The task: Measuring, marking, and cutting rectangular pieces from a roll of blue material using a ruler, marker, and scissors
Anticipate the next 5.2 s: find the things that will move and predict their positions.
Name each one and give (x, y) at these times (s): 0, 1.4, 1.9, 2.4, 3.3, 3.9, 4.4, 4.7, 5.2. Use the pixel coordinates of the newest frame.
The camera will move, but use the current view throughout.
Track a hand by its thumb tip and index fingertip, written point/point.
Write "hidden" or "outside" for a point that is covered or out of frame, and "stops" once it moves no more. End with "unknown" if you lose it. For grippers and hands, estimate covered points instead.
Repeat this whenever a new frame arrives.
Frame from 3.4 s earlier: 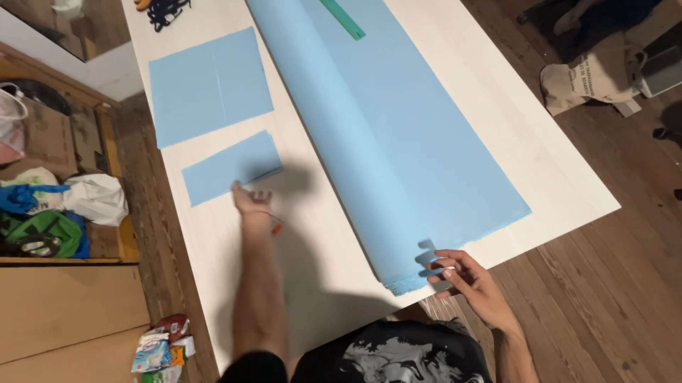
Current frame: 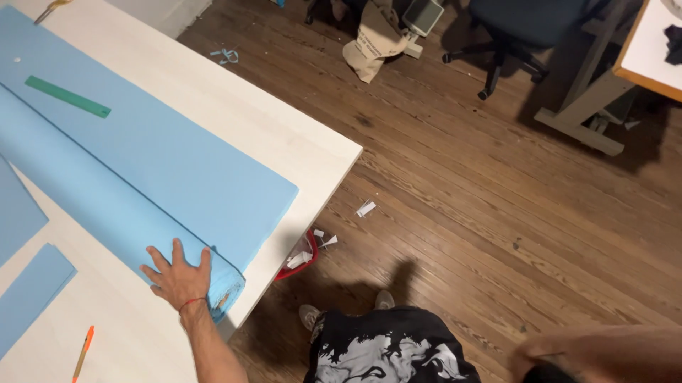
green ruler: (67, 97) (67, 97) (67, 97) (67, 97) (76, 102) (96, 104) (32, 109) outside outside
roll of blue material: (107, 202) (78, 171) (92, 182) stops
left hand: (206, 251)/(176, 242) (206, 285)/(184, 284) (262, 122)/(261, 124) (258, 75)/(241, 83) (138, 127)/(118, 139) (160, 106)/(148, 117) unknown
right hand: outside (301, 199)/(289, 200) unknown

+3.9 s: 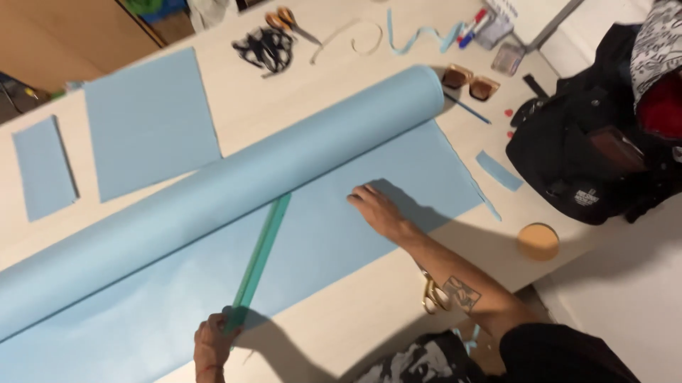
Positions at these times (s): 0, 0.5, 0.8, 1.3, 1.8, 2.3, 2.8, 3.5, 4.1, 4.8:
green ruler: (259, 261) (268, 197) (273, 157) (282, 88) (316, 84) stops
small red pieces: (509, 123) (509, 123) (509, 123) (509, 123) (507, 121) (505, 118) (503, 116) (498, 112) (499, 8) outside
right hand: (356, 204)/(348, 201) (511, 115)/(512, 117) (520, 108)/(522, 107) (525, 116)/(521, 118) (521, 138)/(527, 124) (516, 122)/(522, 124) (511, 126)/(506, 121) (502, 128)/(502, 122) (496, 16)/(501, 11) (488, 36)/(496, 26)

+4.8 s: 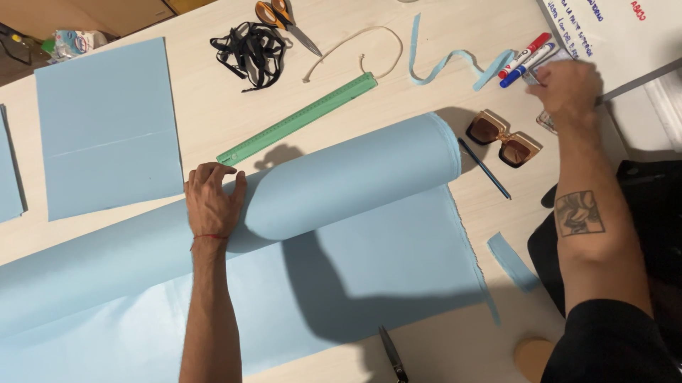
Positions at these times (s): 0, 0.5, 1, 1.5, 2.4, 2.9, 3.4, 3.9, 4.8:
small open tin box: (546, 68) (498, 26) (233, 109) (213, 115) stops
white cord: (358, 34) (358, 34) (358, 34) (358, 34) (352, 35) (349, 33) (306, 111) (286, 233) (248, 321)
roll of blue material: (197, 229) (197, 229) (152, 245) (156, 240) (164, 237) stops
small red pieces: (514, 46) (485, 33) (232, 116) (211, 122) stops
left hand: (239, 176)/(234, 174) (241, 174)/(235, 174) (247, 171)/(241, 182) (242, 168)/(236, 186) (239, 167)/(232, 186) (242, 167)/(235, 187) (252, 166)/(244, 174) (266, 275)/(275, 261) outside
right hand: (526, 90)/(539, 78) (488, 59)/(490, 41) (244, 123)/(240, 123) (229, 107)/(234, 106) (353, 65)/(359, 48) (316, 79)/(317, 78) (305, 97)/(298, 78) (267, 262)/(264, 244) outside

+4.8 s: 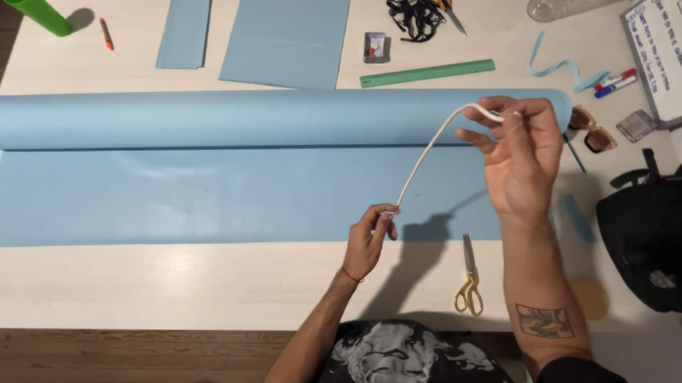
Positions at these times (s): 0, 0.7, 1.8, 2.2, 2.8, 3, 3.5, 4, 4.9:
patterned tin lid: (636, 126) (636, 126) (636, 126) (636, 126) (636, 126) (636, 126) (636, 126) (636, 126) (632, 88)
white cord: (439, 133) (382, 240) (409, 229) (402, 223) (417, 223) (404, 215) (432, 211) (424, 59) (445, 45)
left hand: (385, 215)/(396, 212) (346, 194)/(353, 179) (384, 218)/(391, 203) (410, 233)/(419, 214) (417, 238)/(427, 239) (410, 230)/(414, 238) (427, 217)/(436, 233) (422, 75)/(418, 80) (421, 48)/(433, 51)
right hand: (510, 115)/(505, 119) (421, 313)/(411, 306) (449, 213)/(444, 212) (395, 258)/(394, 254) (422, 208)/(420, 211) (407, 223)/(406, 214) (425, 225)/(429, 210) (553, 171)/(556, 170) (605, 102)/(628, 85)

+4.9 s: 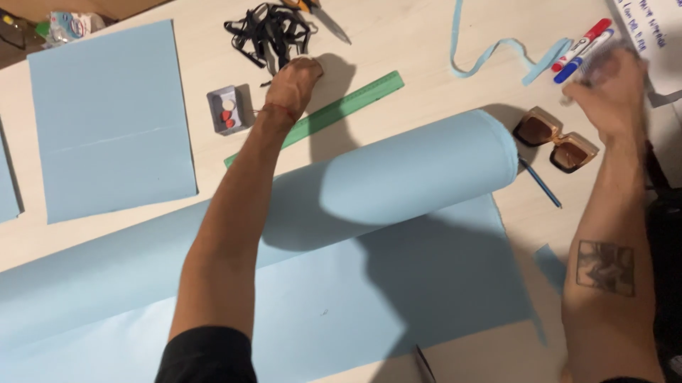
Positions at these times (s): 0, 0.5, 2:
patterned tin lid: (602, 66) (372, 60) (225, 83)
white cord: (309, 100) (328, 69) (328, 69)
left hand: (300, 78)/(318, 75) (234, 143)/(204, 69) (216, 81)/(210, 104)
right hand: (566, 94)/(595, 60) (370, 92)/(371, 35) (223, 62)/(238, 70)

